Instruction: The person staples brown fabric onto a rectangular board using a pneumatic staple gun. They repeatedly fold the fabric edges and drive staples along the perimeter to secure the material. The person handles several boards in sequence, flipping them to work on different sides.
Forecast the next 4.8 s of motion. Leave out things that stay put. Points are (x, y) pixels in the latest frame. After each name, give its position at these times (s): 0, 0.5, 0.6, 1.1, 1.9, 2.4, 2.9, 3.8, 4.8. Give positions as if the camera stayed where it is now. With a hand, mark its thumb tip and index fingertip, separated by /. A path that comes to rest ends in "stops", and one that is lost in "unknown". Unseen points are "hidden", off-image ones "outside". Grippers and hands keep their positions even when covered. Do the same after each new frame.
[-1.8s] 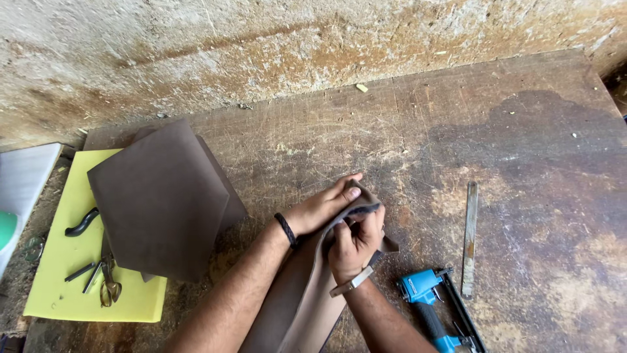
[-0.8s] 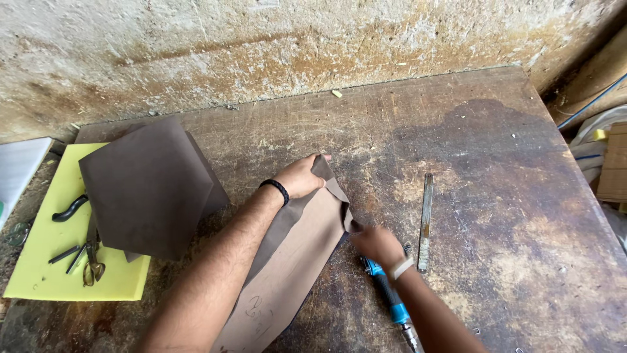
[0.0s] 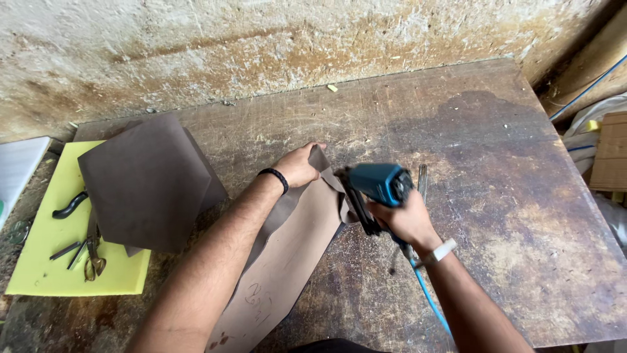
board wrapped in brown fabric: (281, 253) (283, 251) (281, 252) (268, 273) (265, 248) (258, 248) (263, 249) (259, 250) (249, 257)
blue pneumatic staple gun: (377, 194) (358, 174) (356, 173) (370, 265) (338, 286) (365, 261) (315, 282) (352, 284) (340, 292)
left hand: (317, 179)/(322, 147) (310, 180)/(318, 146) (308, 180)/(318, 144) (253, 281)/(229, 243) (221, 248)/(240, 246) (225, 282)/(221, 238) (229, 283)/(225, 238) (223, 299)/(219, 245) (201, 272)/(209, 232)
right hand: (371, 209)/(373, 190) (353, 186)/(356, 183) (353, 186)/(356, 183) (365, 280)/(371, 248) (221, 276)/(222, 288) (330, 264)/(346, 246) (318, 298)/(325, 278) (343, 288)/(348, 256) (312, 221)/(320, 226)

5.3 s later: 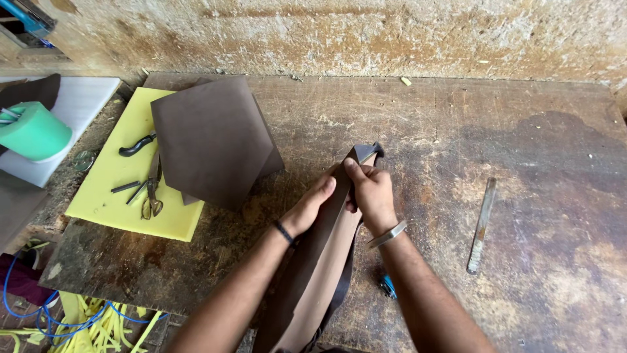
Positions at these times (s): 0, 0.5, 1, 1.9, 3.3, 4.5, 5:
board wrapped in brown fabric: (323, 255) (310, 247) (321, 253) (319, 255) (336, 205) (342, 207) (352, 213)
blue pneumatic staple gun: (389, 285) (389, 285) (413, 285) (390, 196) (326, 330) (326, 330) (367, 300)
left hand: (328, 181)/(347, 172) (336, 176)/(331, 149) (341, 195)/(340, 158) (324, 201)/(335, 157) (280, 267)/(272, 232) (304, 261)/(292, 218) (308, 264)/(297, 219)
right hand: (353, 163)/(347, 181) (351, 167)/(344, 182) (408, 308)/(420, 285) (391, 214)/(395, 211) (267, 253)/(259, 247) (355, 251)/(353, 247) (392, 285)/(404, 273)

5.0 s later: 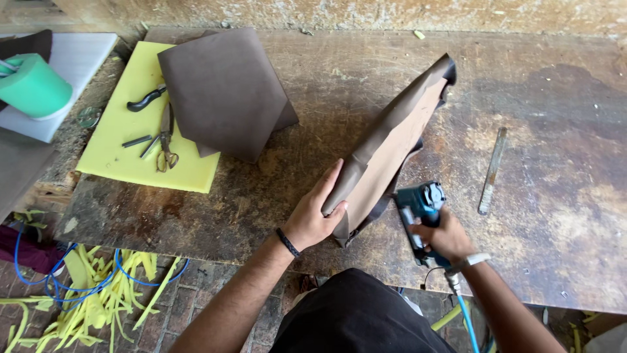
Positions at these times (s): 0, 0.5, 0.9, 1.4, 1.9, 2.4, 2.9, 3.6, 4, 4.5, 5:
board wrapped in brown fabric: (390, 152) (393, 160) (391, 161) (393, 160) (396, 158) (393, 158) (393, 158) (406, 145) (408, 145) (412, 146) (413, 147)
blue pneumatic staple gun: (421, 216) (398, 277) (387, 300) (389, 280) (480, 194) (486, 136) (508, 98) (456, 163) (445, 172) (486, 153) (463, 174)
left hand: (345, 205)/(337, 159) (348, 208)/(339, 161) (348, 211)/(335, 165) (348, 211)/(335, 163) (359, 155)/(366, 135) (412, 125)/(411, 98) (408, 138)/(417, 91) (365, 136)/(384, 122) (386, 167)/(388, 120) (389, 172)/(398, 122) (385, 182)/(396, 122)
right hand: (415, 232)/(425, 223) (391, 246)/(393, 230) (383, 262)/(384, 242) (383, 260)/(387, 247) (444, 222)/(452, 222) (428, 193)/(429, 174) (461, 154)/(463, 140) (425, 209)/(429, 203) (425, 211)/(430, 208) (447, 194)/(448, 174) (434, 205)/(436, 195)

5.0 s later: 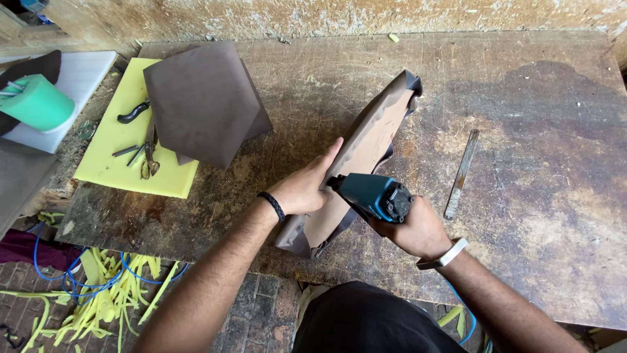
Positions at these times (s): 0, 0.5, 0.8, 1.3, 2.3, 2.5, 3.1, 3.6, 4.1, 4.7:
board wrapped in brown fabric: (355, 164) (357, 162) (357, 162) (354, 166) (339, 166) (341, 168) (334, 145) (303, 171) stops
blue pneumatic staple gun: (372, 199) (351, 240) (367, 216) (351, 221) (385, 214) (417, 222) (424, 237) stops
left hand: (328, 199)/(337, 139) (307, 201)/(309, 168) (310, 214)/(310, 165) (308, 230)/(308, 164) (304, 231)/(291, 185) (299, 229)/(296, 186) (256, 147)/(234, 114) (280, 155)/(288, 135) (313, 111)/(329, 98) (335, 111)/(327, 82)
right hand: (376, 222)/(381, 211) (357, 262)/(364, 255) (362, 243)/(365, 230) (354, 246)/(360, 241) (379, 236)/(390, 229) (402, 238)/(414, 210) (359, 140)/(377, 110) (349, 163)/(359, 166) (356, 108)/(340, 117) (349, 113)/(336, 114)

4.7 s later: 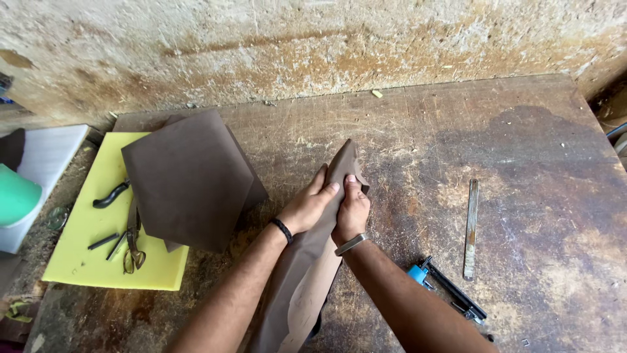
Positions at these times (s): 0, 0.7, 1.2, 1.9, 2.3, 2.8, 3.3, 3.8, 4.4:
board wrapped in brown fabric: (313, 250) (312, 257) (312, 257) (313, 255) (315, 263) (311, 265) (314, 264) (323, 264) (318, 263)
blue pneumatic staple gun: (443, 287) (425, 285) (418, 198) (378, 191) (360, 260) (361, 247) (374, 203) (373, 253) (353, 264)
left hand: (345, 182)/(330, 150) (332, 199)/(331, 150) (332, 198)/(326, 150) (325, 203)/(322, 151) (295, 227)/(304, 194) (323, 228)/(320, 177) (323, 233)/(317, 176) (321, 273)/(302, 219) (308, 285)/(288, 223)
right hand: (354, 178)/(339, 178) (411, 310)/(437, 269) (412, 215)/(416, 193) (377, 205)/(380, 197) (356, 282)/(356, 264) (362, 265)/(365, 254) (373, 221)/(375, 208) (370, 277)/(373, 261) (353, 283)/(365, 277)

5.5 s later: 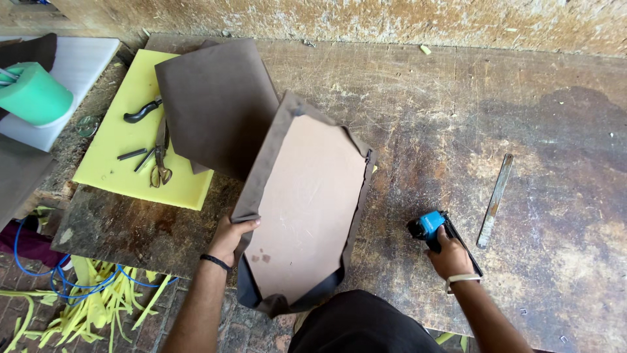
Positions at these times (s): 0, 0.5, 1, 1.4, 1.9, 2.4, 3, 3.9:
board wrapped in brown fabric: (306, 204) (310, 228) (312, 227) (311, 243) (305, 230) (296, 232) (309, 250) (308, 262)
blue pneumatic staple gun: (438, 235) (435, 242) (435, 242) (435, 242) (435, 242) (435, 242) (434, 238) (359, 198)
left hand: (259, 222)/(256, 209) (258, 237)/(265, 244) (207, 237)/(245, 235) (237, 177)/(262, 182) (271, 174)/(297, 186) (314, 173)/(336, 164) (319, 200)/(340, 168) (312, 207)/(344, 166)
right hand: (426, 250)/(440, 224) (358, 241)/(377, 229) (376, 210)/(381, 219) (381, 233)/(398, 234) (319, 163)/(312, 185) (316, 192)/(310, 211) (413, 267)/(444, 235) (350, 223)/(361, 227)

